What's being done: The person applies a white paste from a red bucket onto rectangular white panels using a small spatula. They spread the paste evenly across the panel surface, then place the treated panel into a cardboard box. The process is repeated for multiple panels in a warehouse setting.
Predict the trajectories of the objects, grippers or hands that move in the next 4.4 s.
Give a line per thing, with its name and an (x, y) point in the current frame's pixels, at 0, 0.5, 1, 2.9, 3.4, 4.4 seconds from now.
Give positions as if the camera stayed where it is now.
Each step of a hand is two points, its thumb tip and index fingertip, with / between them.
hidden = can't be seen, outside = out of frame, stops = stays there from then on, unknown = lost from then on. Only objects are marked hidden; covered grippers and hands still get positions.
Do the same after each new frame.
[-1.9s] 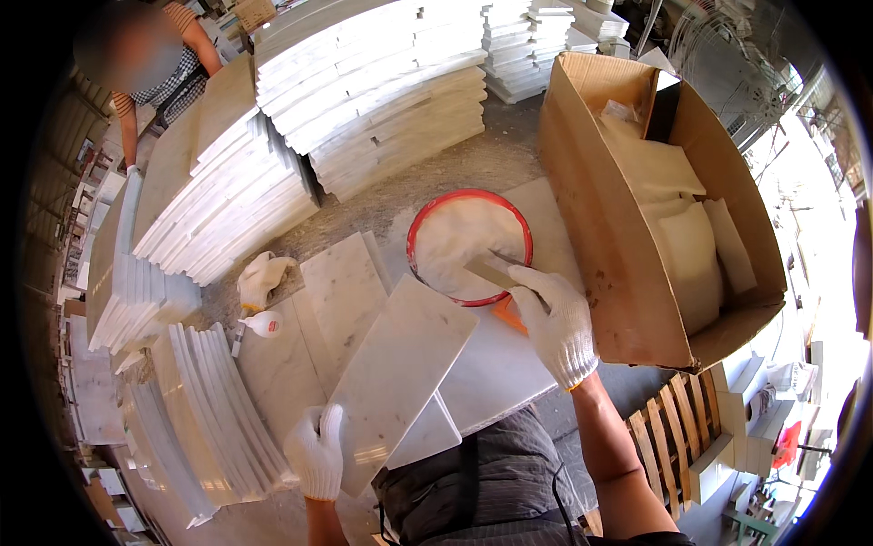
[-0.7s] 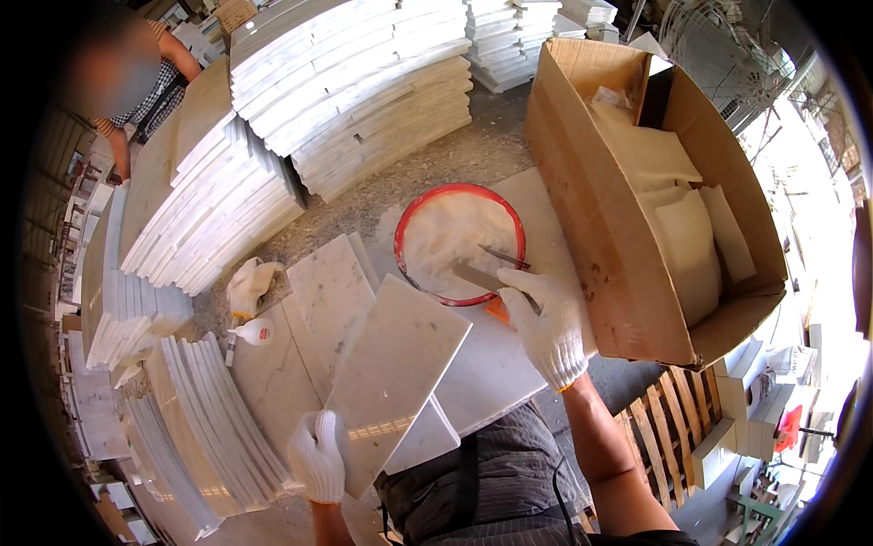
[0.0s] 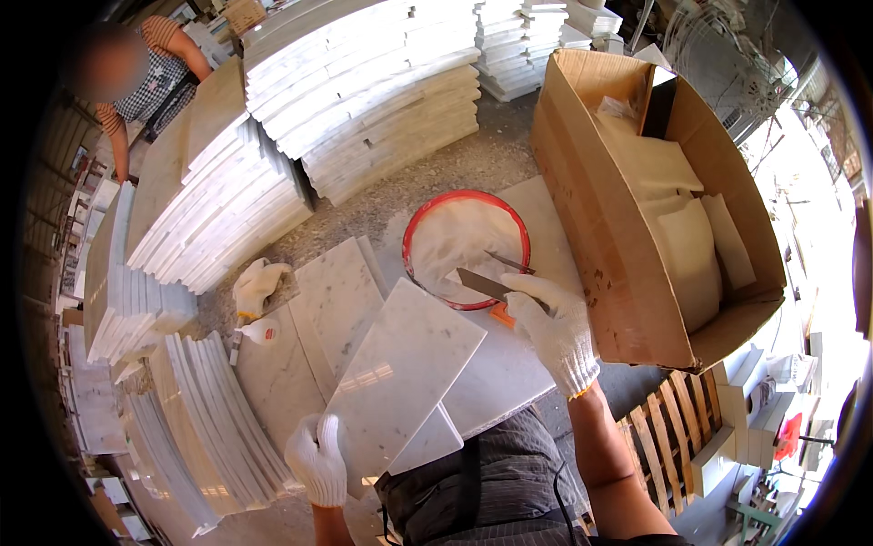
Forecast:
flat metal spatula blade: (488, 287) (473, 296) (469, 298) (462, 295) (495, 283) (482, 302)
right hand: (513, 300)/(506, 284) (500, 314)/(494, 292) (495, 316)/(489, 295) (494, 311)/(489, 292) (522, 302)/(519, 285) (524, 306)/(509, 299)

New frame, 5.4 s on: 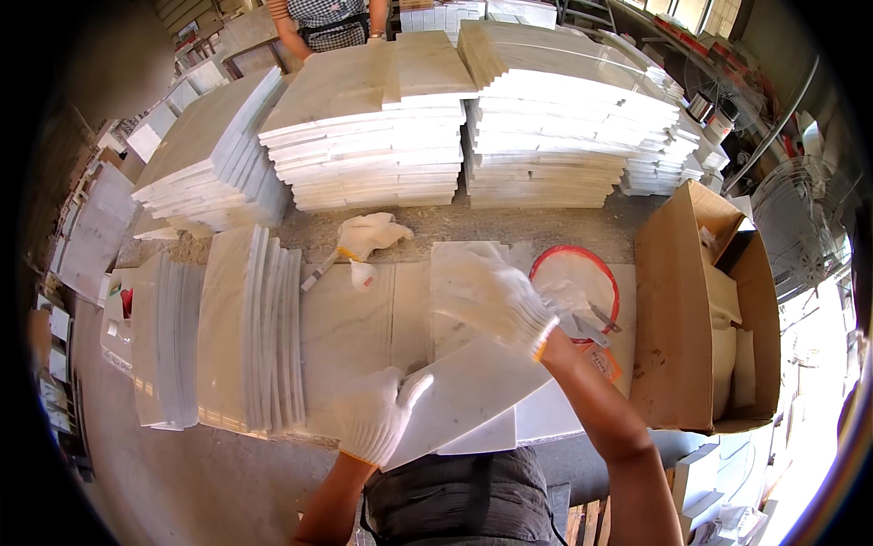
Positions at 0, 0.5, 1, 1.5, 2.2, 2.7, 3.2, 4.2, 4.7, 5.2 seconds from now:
small white glue bottle: (363, 274) (363, 275) (587, 335) (595, 380) (585, 359) (584, 357) (583, 357) (547, 332) (358, 282) (364, 289)
left hand: (427, 381)/(396, 396) (437, 381)/(407, 398) (417, 381)/(393, 394) (398, 391)/(374, 401) (399, 390)/(375, 404) (400, 390)/(372, 402) (400, 389)/(373, 403) (404, 393)/(379, 407) (418, 400)/(389, 409) (415, 403)/(391, 411)
right hand: (454, 307)/(447, 280) (371, 286)/(367, 267) (584, 364)/(585, 322) (600, 383)/(596, 356) (581, 363)/(577, 337) (579, 355)/(575, 335) (579, 354)/(573, 336) (552, 357)/(534, 323) (354, 297)/(366, 279) (372, 283)/(378, 255)

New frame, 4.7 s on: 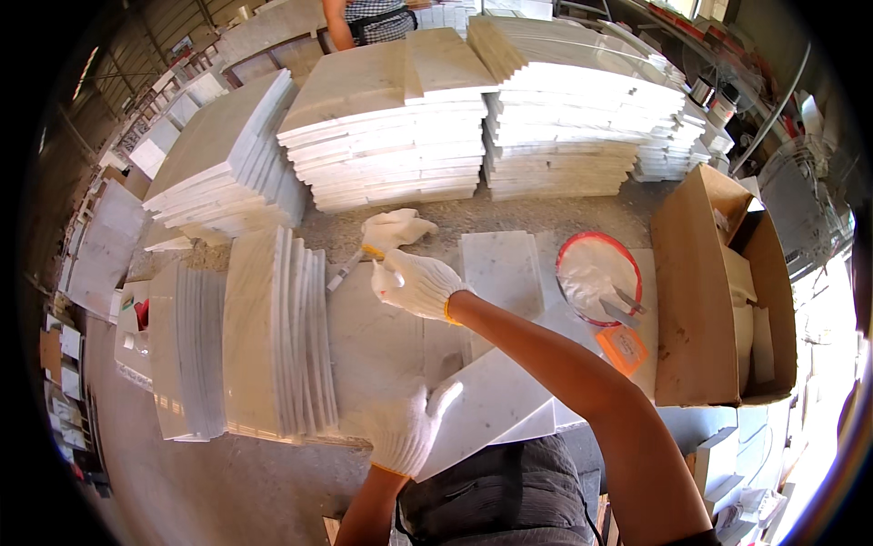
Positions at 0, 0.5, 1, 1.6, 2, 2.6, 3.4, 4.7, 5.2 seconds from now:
flat metal spatula blade: (619, 315) (619, 315) (619, 315) (619, 315) (619, 315) (621, 302) (592, 313) stops
left hand: (453, 393)/(424, 405) (449, 396)/(425, 406) (433, 384)/(422, 394) (417, 389)/(405, 397) (411, 389)/(401, 395) (415, 384)/(403, 389) (416, 384)/(402, 392) (424, 383)/(412, 394) (426, 382)/(414, 393)
right hand: (382, 294)/(393, 275) (400, 278)/(405, 250) (656, 358)/(664, 345) (603, 375)/(595, 360) (628, 340)/(645, 319) (630, 319)/(633, 306) (606, 324)/(605, 315) (608, 343)/(609, 330) (606, 335)/(604, 323)

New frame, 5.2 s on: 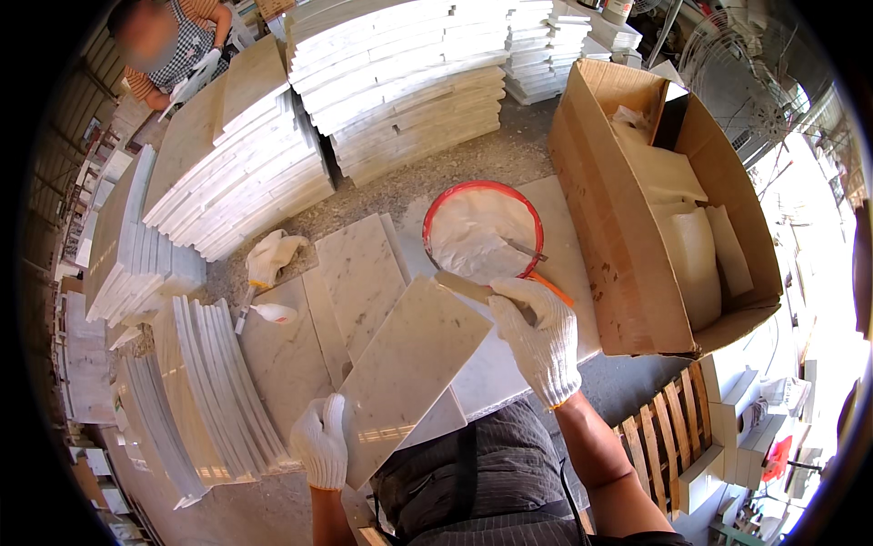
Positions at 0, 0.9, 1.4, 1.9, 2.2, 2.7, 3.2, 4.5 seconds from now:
rectangular white marble tile: (409, 373) (410, 373) (410, 374) (411, 374) (411, 374) (412, 375) (408, 394) (415, 373)
flat metal spatula blade: (467, 287) (459, 285) (466, 280) (453, 285) (500, 256) (501, 261) stops
small white glue bottle: (276, 313) (276, 313) (276, 313) (276, 313) (276, 313) (276, 313) (276, 313) (518, 310)
left hand: (335, 397)/(334, 408) (334, 397)/(332, 408) (335, 398)/(332, 412) (336, 396)/(332, 408) (336, 399)/(333, 409) (343, 398)/(338, 406) (362, 405)/(351, 404) (342, 397)/(336, 413)
right hand: (498, 304)/(495, 289) (497, 294)/(491, 282) (498, 290)/(495, 276) (490, 295)/(486, 280) (529, 270)/(528, 257) (475, 270)/(482, 230) (283, 315)/(295, 286) (518, 315)/(503, 284)

